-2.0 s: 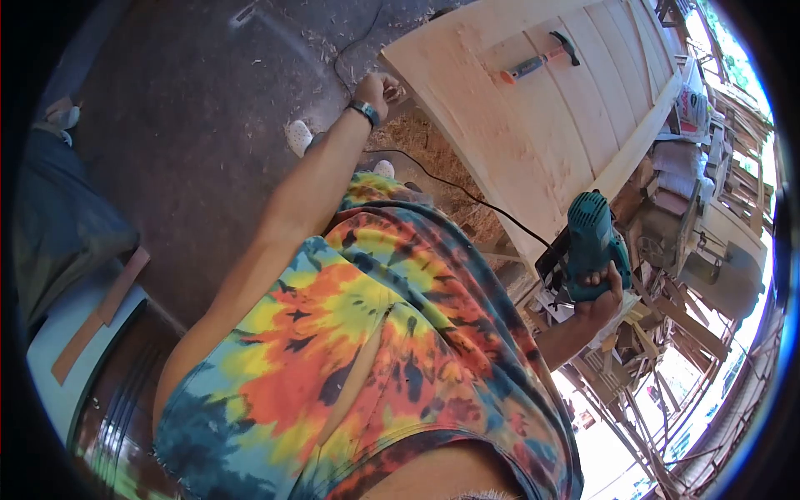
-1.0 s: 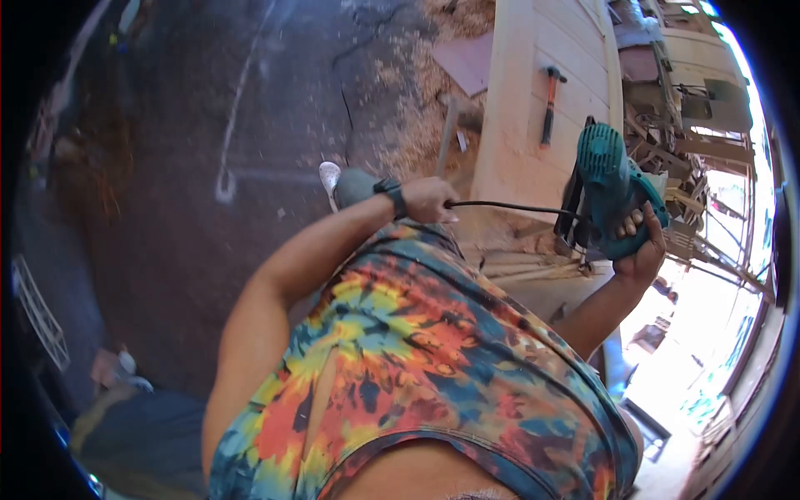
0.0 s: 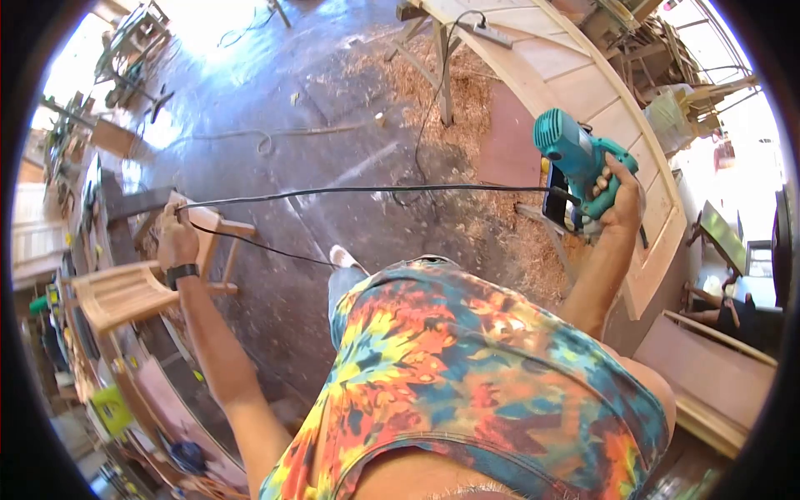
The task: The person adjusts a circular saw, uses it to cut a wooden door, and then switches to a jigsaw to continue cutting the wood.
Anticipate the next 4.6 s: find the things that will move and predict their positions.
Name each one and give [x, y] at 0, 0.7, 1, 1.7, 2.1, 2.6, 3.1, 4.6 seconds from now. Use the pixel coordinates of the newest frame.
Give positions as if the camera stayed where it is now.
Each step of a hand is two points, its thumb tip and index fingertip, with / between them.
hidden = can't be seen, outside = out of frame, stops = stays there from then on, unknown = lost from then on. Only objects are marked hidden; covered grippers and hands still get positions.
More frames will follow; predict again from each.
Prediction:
teal corded circular saw: [579, 165] [546, 131] [525, 47] outside outside outside outside outside
left hand: [183, 205]/[183, 208] outside outside [248, 16]/[250, 17] outside outside outside outside
right hand: [607, 157]/[607, 172] [581, 129]/[581, 134] [565, 58]/[566, 66] outside outside outside outside outside

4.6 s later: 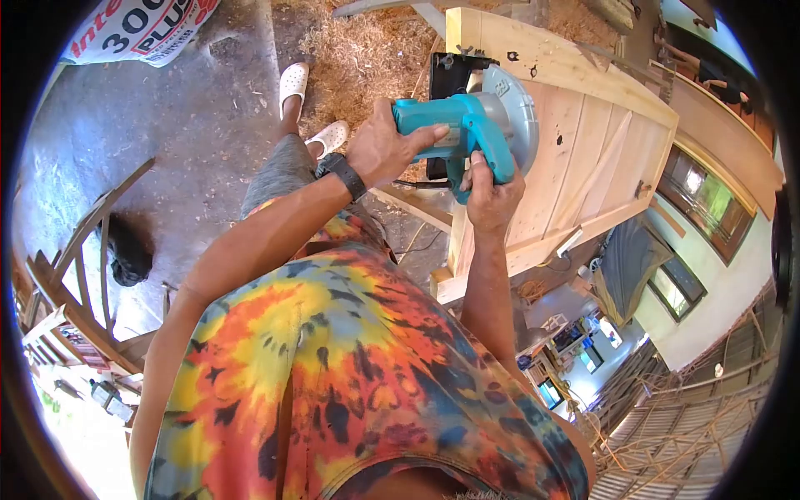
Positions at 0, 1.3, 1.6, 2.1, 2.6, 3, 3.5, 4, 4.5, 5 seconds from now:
teal corded circular saw: [465, 127] [470, 103] [468, 97] [469, 77] [471, 59] [472, 41] [472, 26] [472, 10] outside [570, 136]
left hand: [417, 138]/[435, 119] [439, 107]/[395, 91] [440, 103]/[395, 85] [442, 80]/[395, 69] [443, 61]/[394, 52] [445, 44]/[395, 39] [445, 27]/[396, 25] [444, 7]/[394, 10] outside [560, 116]/[513, 66]
right hand: [475, 155]/[477, 157] [479, 134]/[479, 136] [479, 129]/[480, 131] [481, 110]/[482, 111] [490, 86]/[483, 90] [487, 72]/[487, 72] [489, 54]/[489, 54] [489, 28]/[487, 28] outside [571, 182]/[575, 166]

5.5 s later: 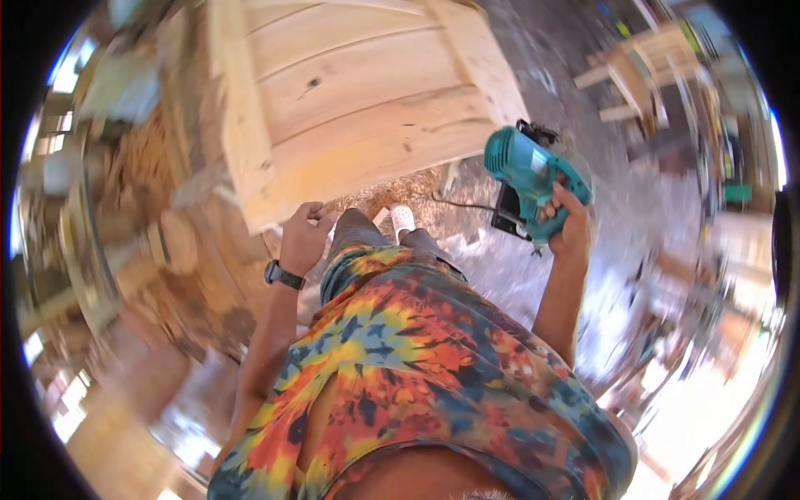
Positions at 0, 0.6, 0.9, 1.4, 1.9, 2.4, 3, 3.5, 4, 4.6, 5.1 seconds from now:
teal corded circular saw: [535, 179] [505, 204] [505, 179] [490, 131] [460, 127] [447, 102] [448, 107] [458, 126] [470, 92] stops
left hand: [339, 217]/[323, 206] [375, 241]/[378, 239] [296, 225]/[291, 228] [260, 173]/[254, 177] [263, 160]/[262, 161] [268, 154]/[269, 154] [275, 134]/[271, 135] [347, 28]/[350, 20] [367, 23]/[367, 15] stops
right hand: [560, 184]/[559, 177] [515, 215]/[516, 217] [511, 182]/[512, 186] [480, 124]/[486, 131] [452, 140]/[456, 133] [458, 97]/[458, 105] [457, 102]/[456, 108] [455, 133]/[462, 129] [468, 89]/[463, 99] stops

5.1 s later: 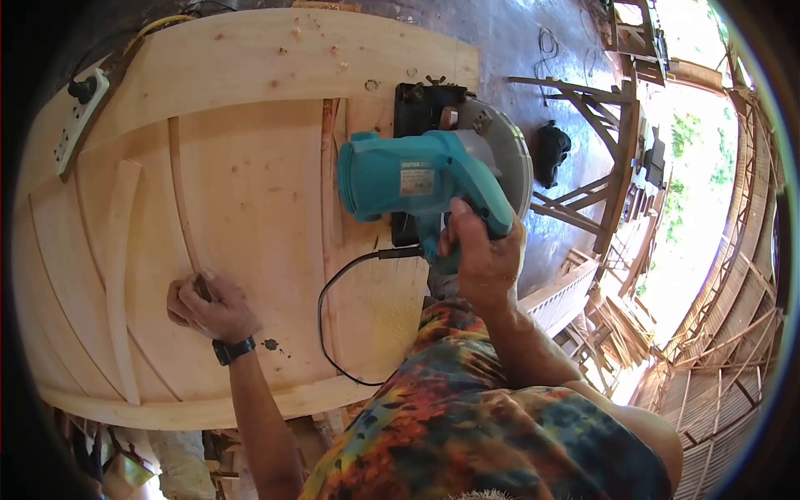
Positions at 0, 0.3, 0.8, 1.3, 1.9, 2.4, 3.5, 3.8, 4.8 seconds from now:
teal corded circular saw: [432, 175] [430, 166] [428, 156] [432, 143] [435, 129] [437, 108] [442, 73] [442, 62] [445, 29]
right hand: [454, 204]/[451, 206] [450, 203]/[448, 202] [447, 193]/[448, 194] [448, 185]/[445, 171] [448, 173]/[450, 162] [449, 151]/[454, 146] [453, 114]/[460, 109] [454, 102]/[460, 96] [460, 57]/[463, 59]

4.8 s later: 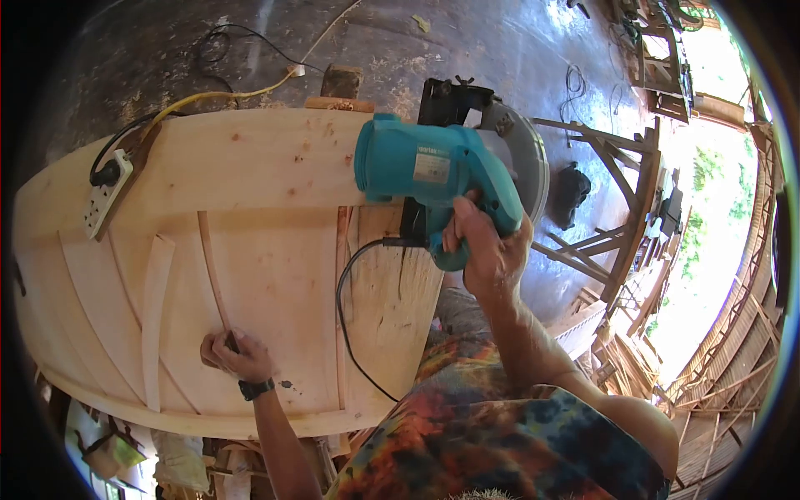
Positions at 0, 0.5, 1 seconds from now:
teal corded circular saw: [450, 166] [479, 100] [632, 316]
left hand: [235, 331]/[224, 332] [234, 331]/[223, 334] [253, 339]/[243, 336]
right hand: [459, 205]/[464, 200] [489, 88]/[487, 92] [650, 314]/[648, 313]

